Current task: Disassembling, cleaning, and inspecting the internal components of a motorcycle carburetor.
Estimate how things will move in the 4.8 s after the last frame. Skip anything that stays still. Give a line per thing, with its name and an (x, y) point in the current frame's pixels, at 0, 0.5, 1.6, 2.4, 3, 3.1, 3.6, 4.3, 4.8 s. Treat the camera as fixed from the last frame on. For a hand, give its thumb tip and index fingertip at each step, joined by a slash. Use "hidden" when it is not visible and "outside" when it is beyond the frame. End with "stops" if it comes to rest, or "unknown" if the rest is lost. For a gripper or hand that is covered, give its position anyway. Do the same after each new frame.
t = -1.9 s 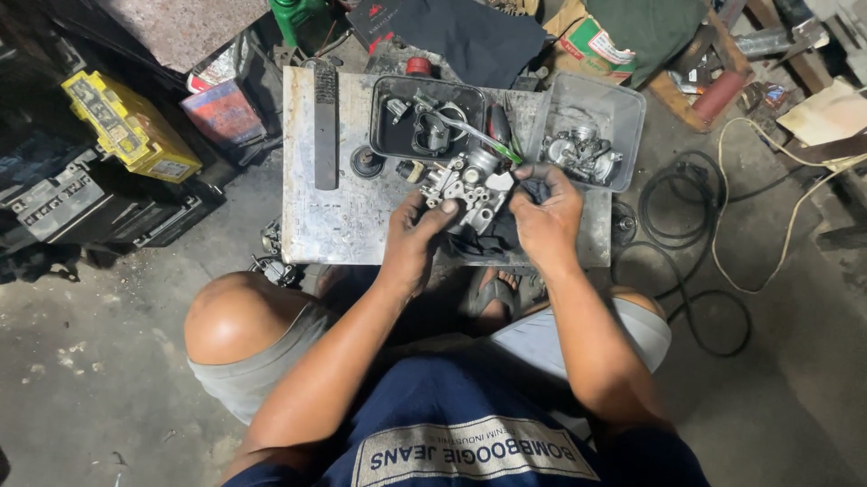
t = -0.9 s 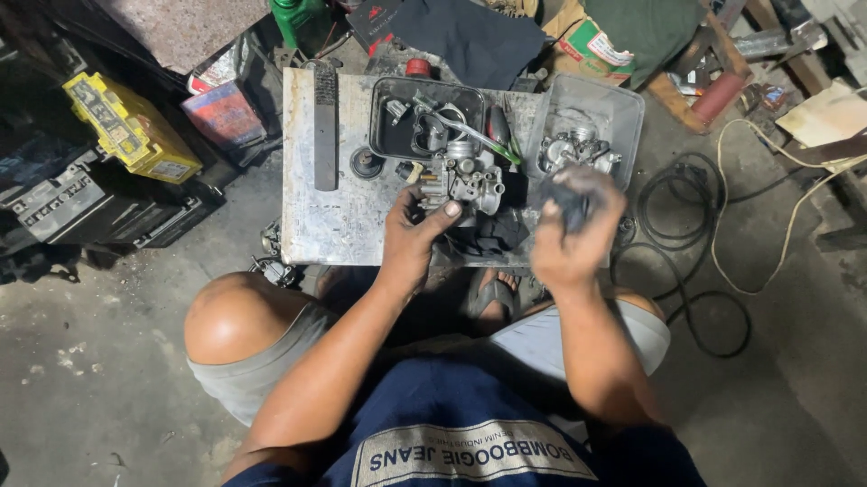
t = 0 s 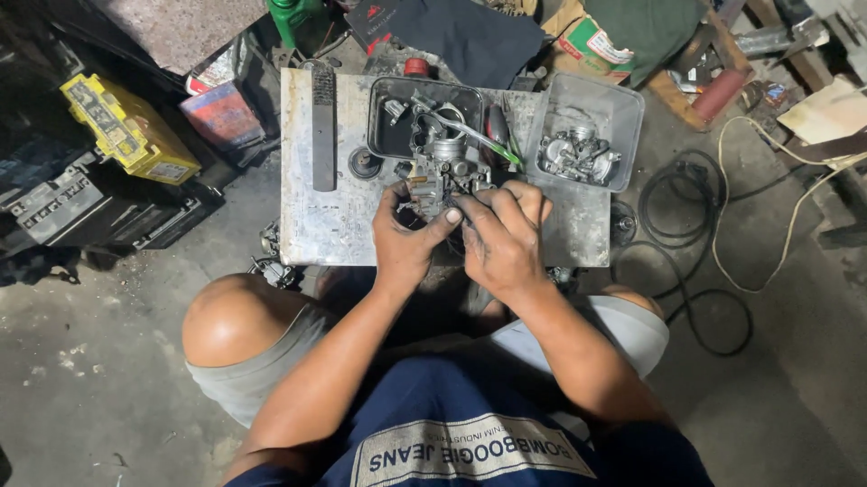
silver metal carburetor body: (444, 183) (459, 182) (460, 191) (426, 194) (360, 204) (353, 209) (373, 213) stops
dark grey cleaning rag: (467, 235) (475, 236) (519, 227) (478, 222) (458, 206) (461, 203) (462, 203) (475, 210) (499, 209)
left hand: (457, 209)/(419, 188) (461, 213)/(422, 187) (469, 230)/(417, 193) (395, 204)/(405, 210) (373, 216)/(342, 212) (386, 227)/(341, 215) (418, 239)/(359, 211) (457, 239)/(439, 196) (499, 219)/(503, 206)
right hand: (458, 213)/(453, 200) (475, 215)/(464, 200) (545, 207)/(566, 182) (481, 219)/(482, 189) (473, 220)/(471, 195) (483, 212)/(480, 190) (484, 212)/(482, 197) (496, 212)/(498, 200) (523, 231)/(524, 217)

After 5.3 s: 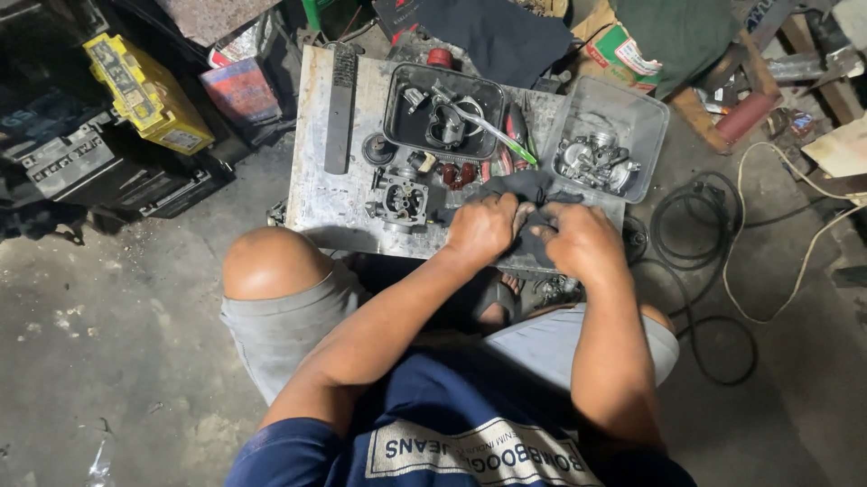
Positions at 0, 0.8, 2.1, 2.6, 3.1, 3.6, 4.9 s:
dark grey cleaning rag: (527, 207) (497, 213) (507, 223) stops
reddish-brown twin carburetor float: (458, 173) hidden hidden (488, 173) (496, 156) (503, 146) (481, 145)
left hand: (523, 209)/(505, 211) (464, 148)/(463, 139) (451, 170)/(462, 158) (469, 203)/(487, 149) (506, 190)/(497, 119) (513, 180)/(500, 119) (480, 169)/(469, 120)
right hand: (541, 233)/(545, 221) (513, 198)/(521, 185) (480, 169)/(489, 163) (499, 163)/(500, 161) (514, 156)/(515, 159) (520, 145)/(514, 146) (533, 206)/(534, 197)

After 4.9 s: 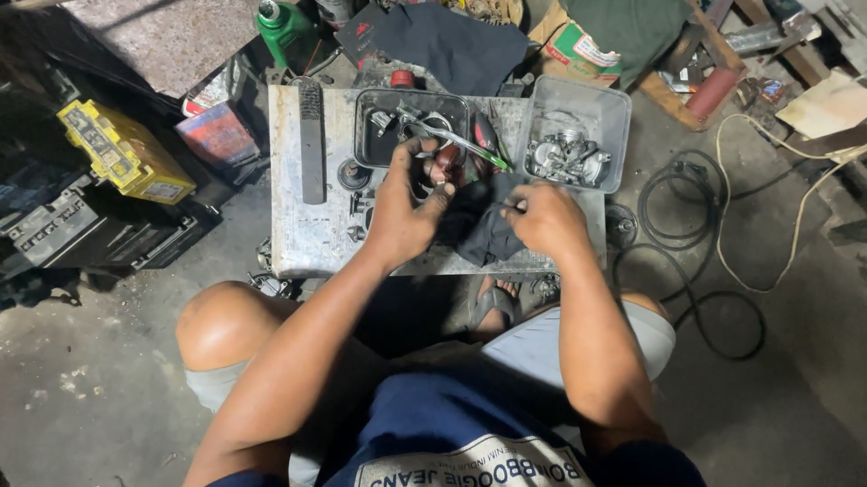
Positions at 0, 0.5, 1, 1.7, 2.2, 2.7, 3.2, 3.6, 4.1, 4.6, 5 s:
dark grey cleaning rag: (488, 226) (500, 213) (503, 207) (507, 224) (500, 226) (488, 216) (486, 199) (493, 178) (471, 180) (477, 175) (487, 171)
reddish-brown twin carburetor float: (446, 164) (471, 190) (474, 193) (485, 215) (482, 203) (481, 203) (480, 203) (486, 196) (468, 183) (474, 180) (480, 179)
left hand: (448, 187)/(431, 141) (461, 221)/(460, 163) (462, 228)/(463, 167) (469, 237)/(481, 180) (468, 227)/(473, 175) (467, 229)/(480, 178) (469, 221)/(482, 175) (465, 215)/(479, 170) (462, 207)/(487, 179) stops
right hand: (510, 213)/(511, 204) (522, 176)/(523, 170) (519, 166)/(522, 160) (517, 211)/(510, 197) (496, 204)/(499, 177) (479, 201)/(487, 190) (492, 186)/(493, 187) (521, 165)/(508, 169) (482, 200)/(489, 180) (487, 182)/(495, 178) (509, 170)/(506, 172)

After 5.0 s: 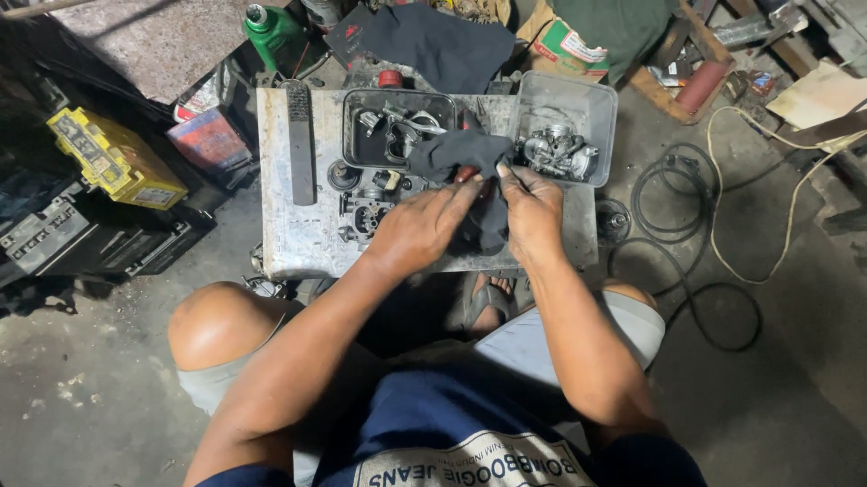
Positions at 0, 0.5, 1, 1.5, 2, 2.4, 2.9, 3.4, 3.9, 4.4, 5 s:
dark grey cleaning rag: (478, 170) (468, 172) (462, 167) (488, 177) (475, 192) (472, 195) (467, 193) (477, 210) (473, 205) (473, 209) (474, 188)
reddish-brown twin carburetor float: (470, 179) (462, 173) (479, 188) (475, 182) (447, 162) (458, 174) (465, 182) (459, 177) (448, 165) stops
left hand: (457, 208)/(474, 179) (452, 204)/(476, 177) (476, 220)/(496, 201) (466, 206)/(479, 180) (452, 189)/(434, 149) (458, 197)/(445, 161) (471, 212)/(450, 165) (463, 200)/(439, 166) (447, 185)/(425, 159) (450, 186)/(431, 165) (439, 176)/(428, 172)
right hand: (501, 169)/(497, 171) (483, 186)/(484, 170) (485, 193)/(477, 190) (511, 169)/(514, 163) (473, 175)/(479, 170) (469, 180)/(472, 160) (467, 181)/(463, 176) (487, 165)/(480, 180) (453, 178)/(459, 173) (482, 168)/(476, 183) (461, 182)/(472, 171)

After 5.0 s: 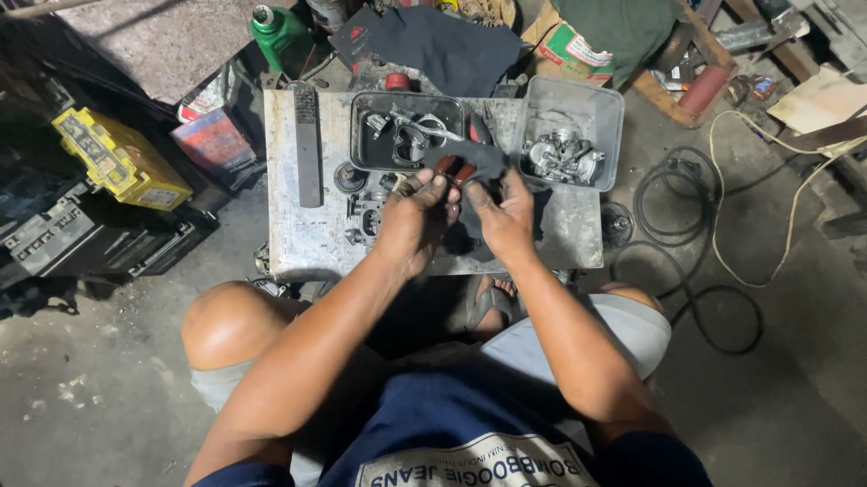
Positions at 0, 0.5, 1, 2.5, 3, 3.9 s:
dark grey cleaning rag: (477, 189) (478, 187) (484, 204) (516, 191) stops
reddish-brown twin carburetor float: (455, 170) (457, 180) (467, 188) (390, 200) (386, 197) (383, 207)
left hand: (442, 178)/(430, 174) (451, 185)/(441, 180) (451, 189)/(441, 184) (381, 215)/(359, 197) (382, 217)/(359, 197) (386, 230)/(366, 209)
right hand: (464, 183)/(475, 173) (456, 197)/(468, 190) (491, 174)/(485, 178) (399, 226)/(408, 189) (379, 231)/(391, 187) (383, 219)/(388, 192)

